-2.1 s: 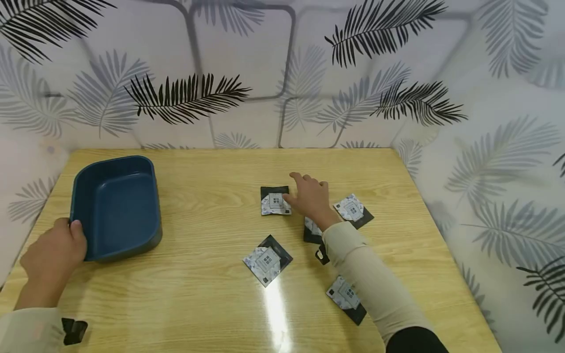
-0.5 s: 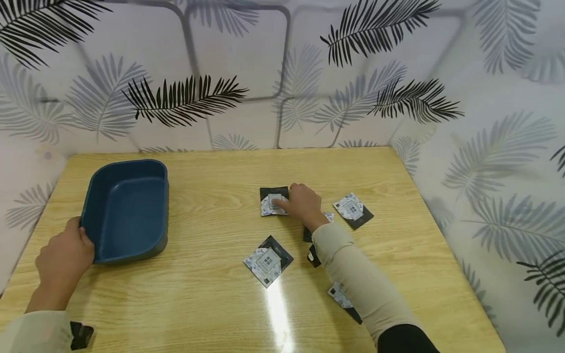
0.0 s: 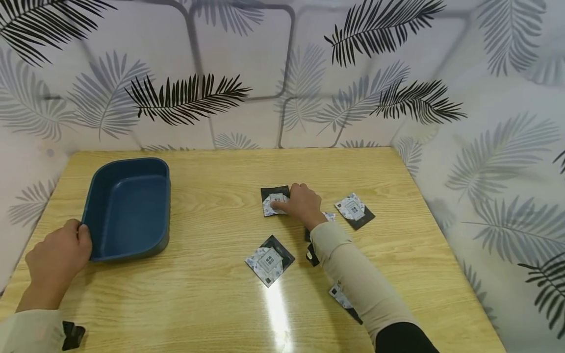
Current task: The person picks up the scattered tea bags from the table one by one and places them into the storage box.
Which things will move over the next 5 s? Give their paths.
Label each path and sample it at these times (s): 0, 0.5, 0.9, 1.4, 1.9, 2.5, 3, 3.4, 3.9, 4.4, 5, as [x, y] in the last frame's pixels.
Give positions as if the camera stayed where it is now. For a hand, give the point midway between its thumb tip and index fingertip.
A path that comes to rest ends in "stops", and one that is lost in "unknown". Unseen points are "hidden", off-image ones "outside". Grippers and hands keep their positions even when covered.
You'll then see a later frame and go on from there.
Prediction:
black and white tea bag: [275, 201] [276, 200] [276, 198] [272, 193] [254, 184] [225, 173] [202, 173] [192, 175] [174, 181] [157, 190] [140, 204]
right hand: [284, 200] [285, 201] [285, 194] [280, 185] [263, 176] [238, 165] [217, 163] [208, 164] [191, 168] [175, 176] [159, 188]

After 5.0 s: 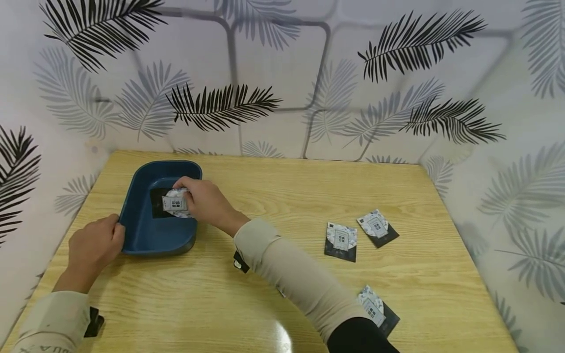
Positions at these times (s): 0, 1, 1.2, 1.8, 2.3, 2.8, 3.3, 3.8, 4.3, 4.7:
black and white tea bag: [170, 203] [159, 229] [156, 233] [156, 237] [156, 237] [168, 236] stops
right hand: [189, 189] [177, 215] [175, 219] [174, 220] [173, 220] [175, 213] [190, 199] [205, 202] [230, 205] [251, 202]

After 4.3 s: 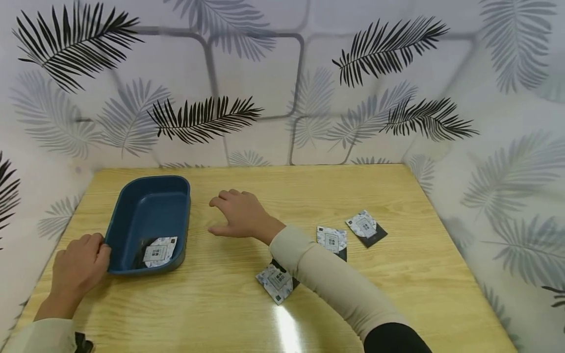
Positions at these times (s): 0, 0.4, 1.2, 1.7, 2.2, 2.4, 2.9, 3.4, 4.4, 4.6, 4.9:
black and white tea bag: [277, 280] [277, 280] [277, 280] [277, 280] [277, 280] [277, 280] [277, 280] [287, 278] [292, 278] [293, 281] [297, 282]
right hand: [217, 214] [238, 210] [266, 209] [270, 220] [266, 245] [268, 253] [269, 257] [270, 259] [278, 262] stops

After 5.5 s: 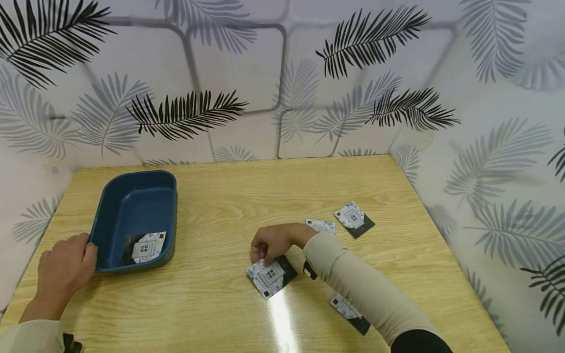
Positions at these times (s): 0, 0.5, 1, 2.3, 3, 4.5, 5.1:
black and white tea bag: [271, 274] [265, 261] [256, 250] [220, 236] [202, 229] [166, 217] [149, 230]
right hand: [266, 257] [259, 243] [252, 233] [219, 219] [204, 212] [172, 202] [159, 210]

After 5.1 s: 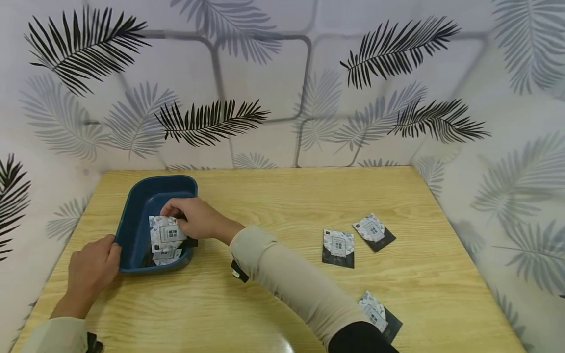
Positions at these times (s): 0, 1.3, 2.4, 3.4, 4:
right hand: [181, 213] [179, 225] [186, 218] [221, 216] [253, 204]

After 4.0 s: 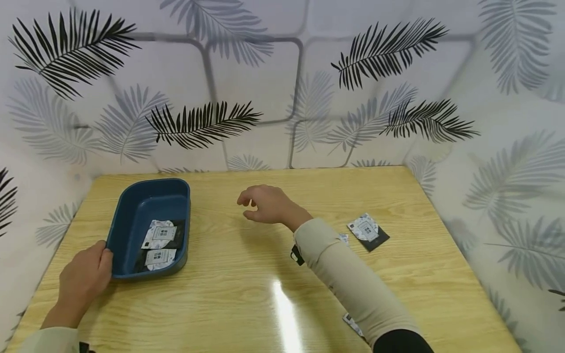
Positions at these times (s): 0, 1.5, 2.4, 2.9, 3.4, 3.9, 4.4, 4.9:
black and white tea bag: [343, 240] [343, 240] [343, 240] [343, 240] [328, 249] [326, 247] [326, 244] [322, 240]
right hand: [247, 206] [317, 204] [319, 223] [321, 232] [320, 232] [322, 234] [323, 227] [322, 221]

